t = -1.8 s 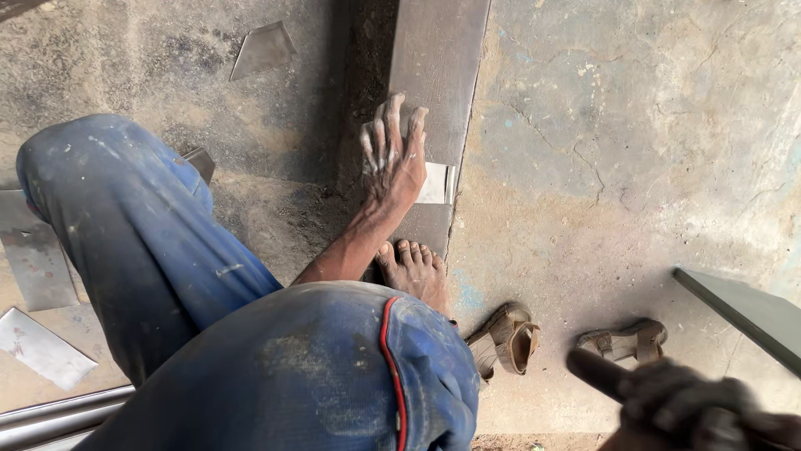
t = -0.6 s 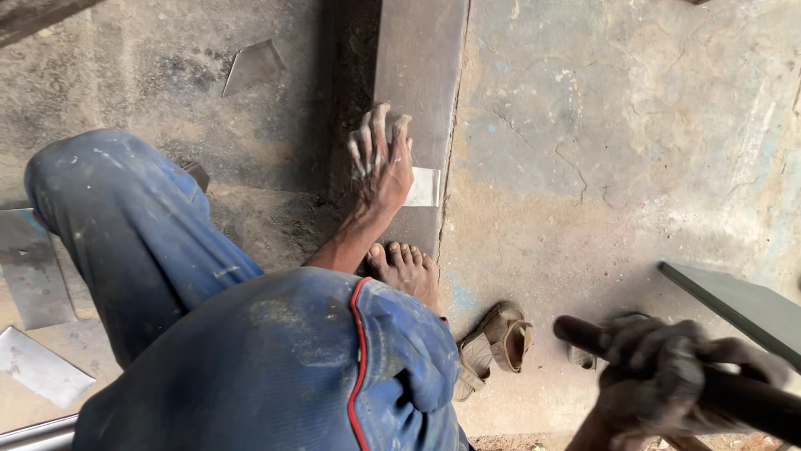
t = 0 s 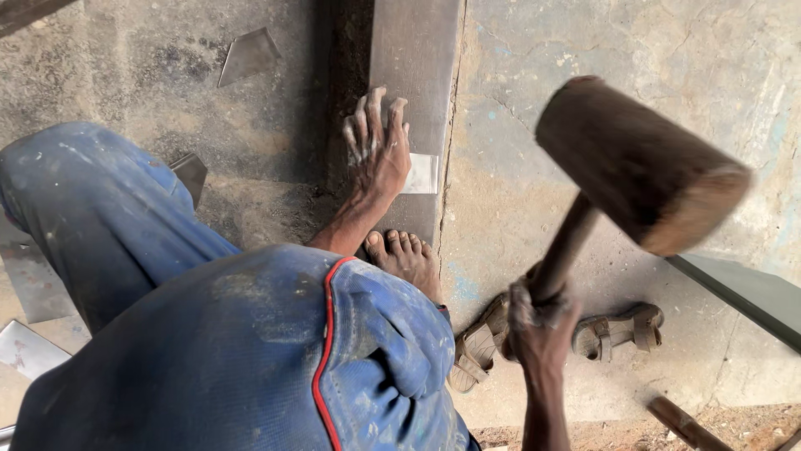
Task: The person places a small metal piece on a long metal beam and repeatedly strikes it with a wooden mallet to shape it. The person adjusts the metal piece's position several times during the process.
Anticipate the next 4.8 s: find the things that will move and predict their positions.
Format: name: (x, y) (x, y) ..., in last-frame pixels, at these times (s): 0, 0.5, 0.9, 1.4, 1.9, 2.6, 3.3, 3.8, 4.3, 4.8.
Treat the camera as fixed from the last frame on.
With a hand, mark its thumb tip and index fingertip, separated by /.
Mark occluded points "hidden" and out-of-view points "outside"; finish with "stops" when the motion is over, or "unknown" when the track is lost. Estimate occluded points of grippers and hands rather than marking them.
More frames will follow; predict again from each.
wooden mallet: (595, 200) (501, 215) (483, 209) stops
small pointed sheet metal piece: (417, 173) (408, 173) (403, 177) (411, 189) (405, 223) (408, 230) (409, 233) (405, 233) (405, 198) (403, 197)
left hand: (404, 129)/(399, 100) (404, 126)/(385, 98) (405, 202)/(398, 156) (409, 210)/(406, 172) (399, 253)/(406, 202) (404, 256)/(411, 210) (403, 256)/(409, 210) (402, 251)/(407, 207) (395, 224)/(402, 180) (397, 222)/(403, 183)
right hand: (518, 272)/(521, 283) (495, 270)/(507, 268) (432, 192)/(431, 180) (432, 198)/(432, 187) (430, 218)/(427, 207) (429, 235)/(432, 225) (434, 240)/(433, 231) (441, 242)/(455, 230) (437, 191)/(426, 196) (427, 216)/(425, 202)

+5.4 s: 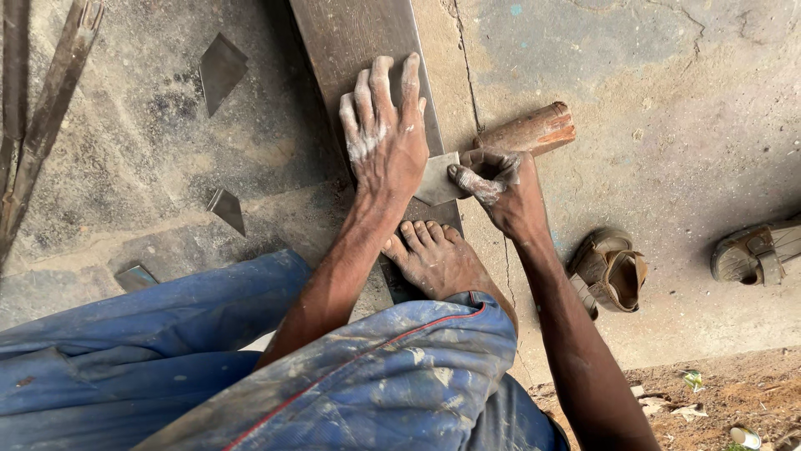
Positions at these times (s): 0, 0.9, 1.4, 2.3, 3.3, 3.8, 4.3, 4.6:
wooden mallet: (524, 145) (533, 168) (559, 184) (550, 175) (514, 162) (514, 162) (514, 162) (523, 184)
small pointed sheet metal piece: (434, 178) (453, 177) (459, 176) (449, 172) stops
left hand: (422, 101)/(408, 60) (435, 116)/(446, 72) (432, 110)/(449, 62) (434, 106)/(435, 64) (431, 114)/(432, 80) stops
right hand: (453, 171)/(456, 169) (512, 203)/(527, 190) (541, 221)/(561, 203) (552, 201)/(572, 186) (465, 196)/(467, 184) (475, 195)/(473, 186) (512, 181)/(513, 173) (520, 225)/(531, 214)

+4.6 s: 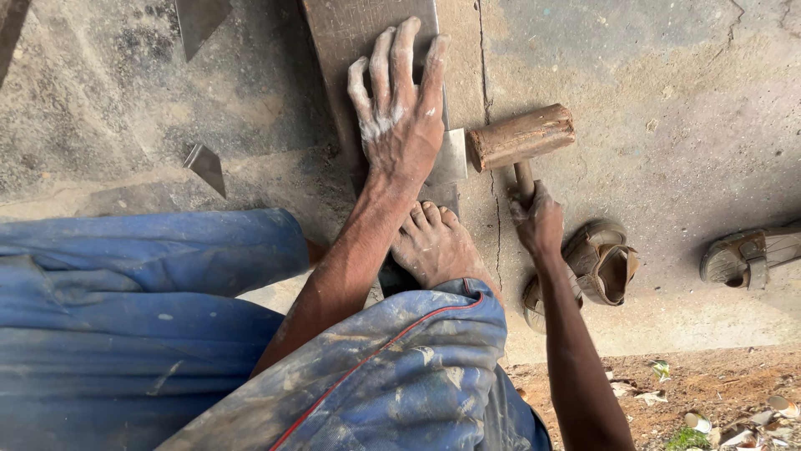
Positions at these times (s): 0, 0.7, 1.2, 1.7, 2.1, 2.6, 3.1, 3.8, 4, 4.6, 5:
wooden mallet: (523, 165) (557, 195) (579, 194) (527, 184) (709, 172) (538, 178) (601, 157) (539, 176) (606, 169) (588, 131) (550, 109)
small pointed sheet metal piece: (448, 155) (450, 154) (450, 153) (442, 155) (444, 160) (445, 161) (448, 160) (435, 145) (438, 143) (447, 139) (469, 140)
left hand: (433, 77)/(438, 41) (437, 77)/(441, 40) (434, 73)/(441, 36) (429, 81)/(437, 46) (431, 82)/(438, 49) (436, 82)/(440, 53) (431, 82)/(438, 55) (441, 128)/(358, 35) (437, 145)/(317, 63) (455, 141)/(368, 51) (467, 155)/(451, 113)
right hand: (514, 208)/(527, 197) (534, 233)/(546, 226) (562, 232)/(562, 234) (551, 234)/(557, 223) (626, 220)/(626, 206) (575, 219)/(562, 202) (577, 198)/(566, 184) (539, 228)/(563, 188) (572, 231)/(599, 190) (579, 194)/(587, 197) (554, 152)/(567, 125)

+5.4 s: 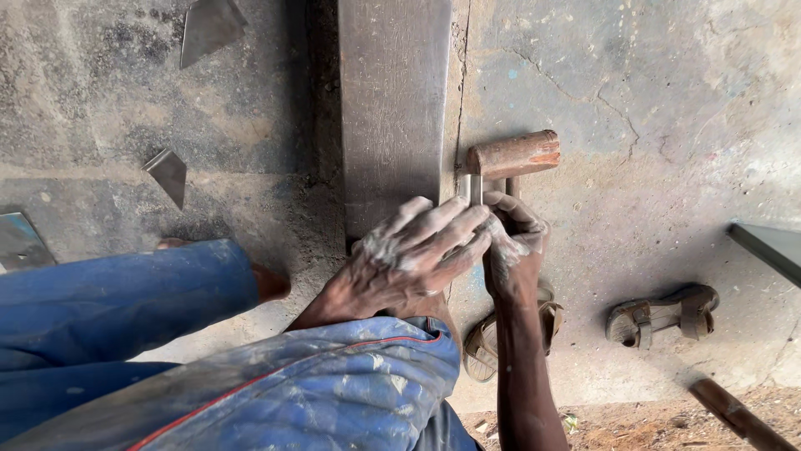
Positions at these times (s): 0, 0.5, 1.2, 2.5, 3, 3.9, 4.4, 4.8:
wooden mallet: (513, 179) (513, 179) (514, 188) (550, 219) (568, 212) (515, 201) (490, 197) (492, 173)
small pointed sheet metal piece: (469, 194) (399, 205) (370, 165) (398, 153) (418, 151) (381, 148) (399, 158) (407, 139)
left hand: (475, 252)/(469, 205) (390, 203)/(375, 223) (365, 169)/(342, 168) (386, 161)/(368, 168) (396, 153)/(389, 151) (340, 140)/(324, 112) (378, 156)/(386, 150) (405, 119)/(380, 76)
right hand: (483, 210)/(486, 191) (415, 205)/(419, 186) (502, 237)/(526, 221) (512, 271)/(523, 253) (538, 275)/(544, 269) (382, 131)/(379, 114) (496, 204)/(498, 212) (406, 161)/(410, 174)

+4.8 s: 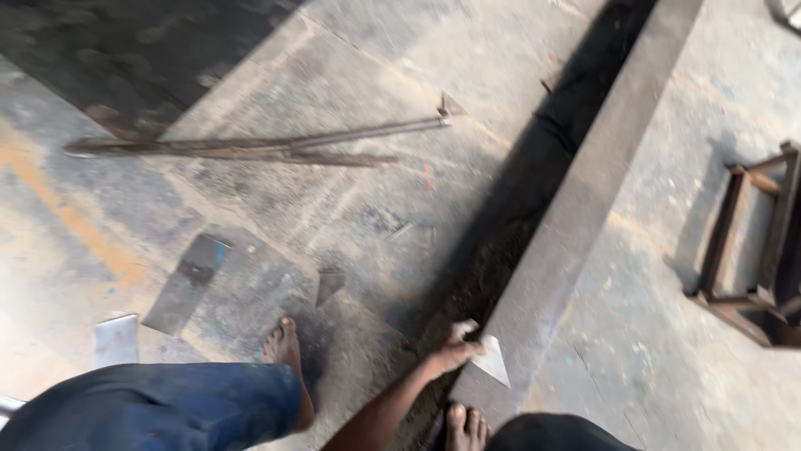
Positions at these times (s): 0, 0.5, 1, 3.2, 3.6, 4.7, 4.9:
wooden mallet: (527, 428) (546, 396) (569, 358) hidden (611, 396) outside outside
small pointed sheet metal piece: (491, 358) (496, 355) (501, 351) (499, 358) (503, 360) stops
left hand: (504, 344)/(486, 311) (510, 319)/(475, 293) (520, 358)/(470, 320) (449, 334)/(449, 324) (490, 350)/(493, 352) stops
right hand: (462, 377)/(456, 390) (461, 282)/(459, 297) (520, 376)/(519, 395) unknown

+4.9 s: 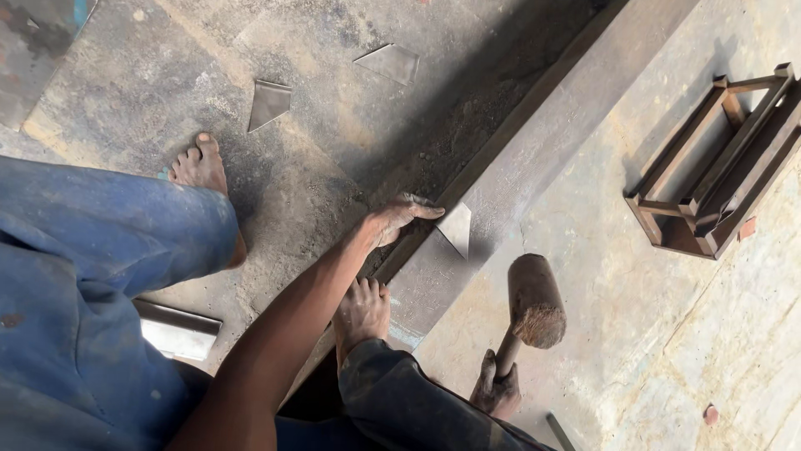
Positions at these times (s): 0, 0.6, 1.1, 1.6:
wooden mallet: (522, 326) (500, 302) stops
small pointed sheet metal piece: (456, 228) (539, 182) (605, 182) (600, 215)
left hand: (446, 213)/(442, 212) (519, 191)/(516, 182) (545, 182)/(559, 143) (580, 187)/(610, 169)
right hand: (477, 349)/(478, 358) (549, 252)/(519, 236) (604, 212)/(609, 202) (578, 208)/(592, 195)

